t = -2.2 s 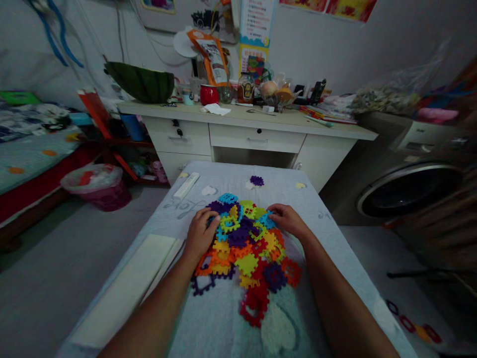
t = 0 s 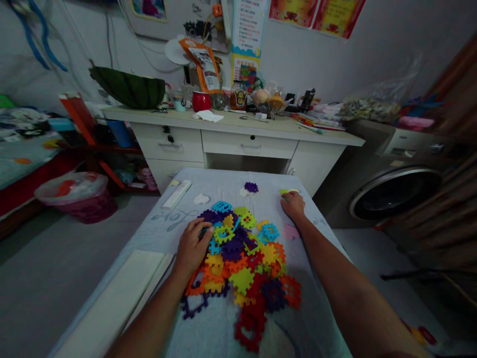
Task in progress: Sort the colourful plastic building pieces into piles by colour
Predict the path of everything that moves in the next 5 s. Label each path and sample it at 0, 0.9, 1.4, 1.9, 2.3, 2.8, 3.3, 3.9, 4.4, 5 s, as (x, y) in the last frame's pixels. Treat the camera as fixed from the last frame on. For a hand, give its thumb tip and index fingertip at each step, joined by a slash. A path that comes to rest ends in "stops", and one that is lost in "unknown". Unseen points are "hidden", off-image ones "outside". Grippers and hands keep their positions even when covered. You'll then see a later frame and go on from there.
lime green square frame piece: (247, 220) (247, 220) (248, 219) (274, 205) (290, 194) stops
right hand: (284, 200)/(283, 196) (274, 199)/(272, 195) (252, 221)/(249, 216) (278, 204)/(281, 201) (294, 201)/(296, 199) (288, 202)/(295, 193) (290, 194)/(293, 192) (278, 206)/(277, 203) (248, 220)/(242, 211) (249, 220)/(246, 218)

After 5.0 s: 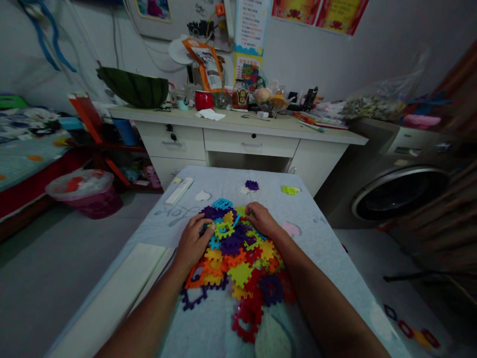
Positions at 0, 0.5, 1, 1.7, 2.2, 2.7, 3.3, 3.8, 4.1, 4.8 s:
lime green toothed piece: (241, 211) (280, 192) (283, 188) (287, 190) (287, 190) hidden hidden hidden hidden hidden
lime green gear piece: hidden (249, 220) (249, 220) (249, 220) (251, 216) (285, 191) (291, 191) stops
red square frame piece: hidden (243, 214) (243, 214) (242, 208) (244, 208) (244, 208) (244, 208) (244, 208) (244, 208) (269, 207)
right hand: (249, 218)/(246, 215) (282, 197)/(282, 195) (284, 192)/(283, 189) (248, 216)/(245, 201) (254, 225)/(251, 208) (285, 198)/(288, 193) (292, 196)/(290, 192) (254, 216)/(248, 210) (252, 217)/(246, 206) (270, 215)/(270, 213)

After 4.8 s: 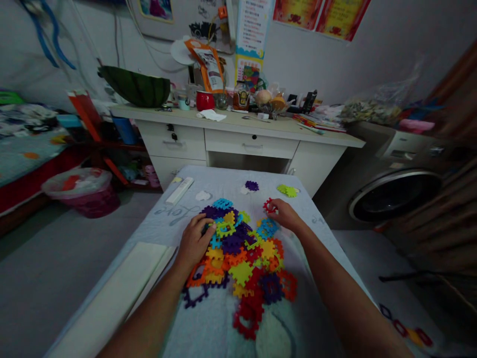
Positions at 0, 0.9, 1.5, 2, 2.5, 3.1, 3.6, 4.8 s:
red square frame piece: (270, 207) (298, 217) stops
light blue toothed piece: (268, 228) (268, 228) (272, 227) (291, 215) (299, 216) (310, 215) (306, 237) (305, 239)
right hand: (270, 215)/(270, 213) (295, 220)/(298, 209) (275, 234)/(271, 221) (288, 223)/(292, 209) (296, 221)/(299, 208) (304, 219)/(310, 208) (305, 242)/(306, 229) (292, 202)/(291, 197)

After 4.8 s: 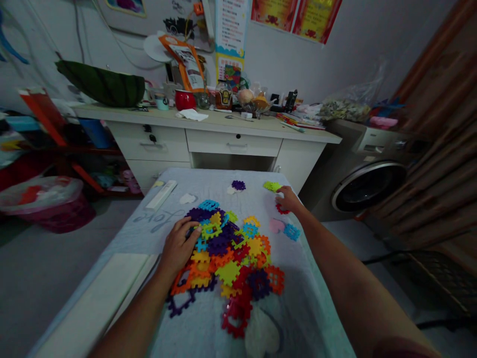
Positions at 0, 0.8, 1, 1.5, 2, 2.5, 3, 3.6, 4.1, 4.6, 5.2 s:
light blue frame piece: (250, 231) (250, 231) (250, 231) (250, 231) (252, 228) (299, 222) (293, 224) stops
purple toothed piece: hidden hidden hidden hidden hidden hidden hidden (231, 227) (230, 221) (242, 191) (242, 188)
left hand: (199, 228)/(199, 226) (199, 228)/(199, 226) (199, 228)/(198, 223) (206, 240)/(203, 223) (207, 238)/(204, 224) (206, 237)/(205, 226) (204, 237)/(204, 227) (202, 234)/(202, 229) stops
right hand: (278, 199)/(277, 194) (286, 227)/(287, 214) (290, 236)/(290, 223) (266, 228)/(264, 222) (257, 227)/(257, 225) (307, 223)/(303, 219) (293, 228)/(295, 216) (263, 227)/(261, 221) (236, 227)/(235, 222) (248, 195)/(246, 192) (249, 195)/(245, 191)

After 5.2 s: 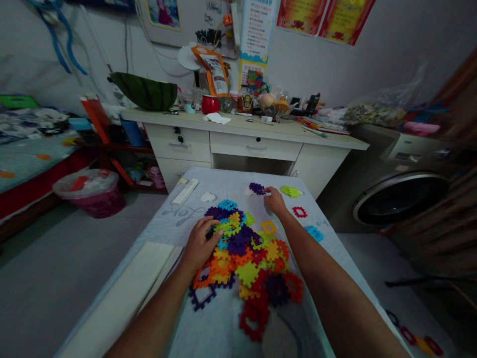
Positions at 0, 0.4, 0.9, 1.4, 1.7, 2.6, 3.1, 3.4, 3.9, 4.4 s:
solid purple square piece: (243, 229) (243, 223) (240, 210) (253, 190) (252, 187) (251, 188) (251, 188) (251, 188) (251, 188) hidden
dark purple gear piece: (215, 213) (215, 213) (215, 213) (215, 213) (215, 213) (215, 213) (215, 213) (217, 213) (224, 203) (253, 190)
light blue gear piece: (227, 205) (227, 205) (227, 205) (227, 205) (227, 205) (228, 205) (229, 213) stops
left hand: (220, 231)/(220, 225) (218, 228)/(217, 222) (219, 228)/(218, 223) (219, 228)/(219, 224) (219, 228)/(219, 224) (215, 225)/(216, 222) (214, 224)/(213, 217) (214, 225)/(209, 213) (214, 224)/(204, 210) (214, 225)/(205, 210)
right hand: (267, 198)/(262, 193) (244, 216)/(241, 210) (249, 207)/(248, 202) (256, 191)/(260, 189) (254, 190)/(258, 188) (232, 210)/(229, 201) (235, 214)/(235, 210) (224, 213)/(226, 208) (229, 200)/(227, 201) (256, 194)/(253, 192)

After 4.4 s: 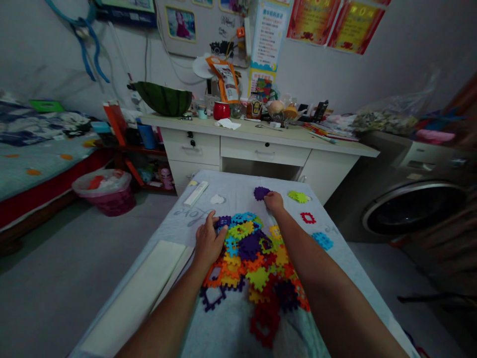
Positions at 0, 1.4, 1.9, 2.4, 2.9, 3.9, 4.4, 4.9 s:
purple frame piece: (223, 222) (267, 200) (267, 196) stops
light blue gear piece: (241, 218) (241, 218) (241, 218) (241, 218) (243, 216) (311, 222) (320, 239) (323, 237)
right hand: (264, 198)/(261, 196) (272, 195)/(269, 201) (271, 199)/(273, 197) (266, 204)/(264, 200) (244, 222)/(245, 214) (308, 226)/(311, 217) (317, 243)/(323, 230) (318, 238)/(321, 221)

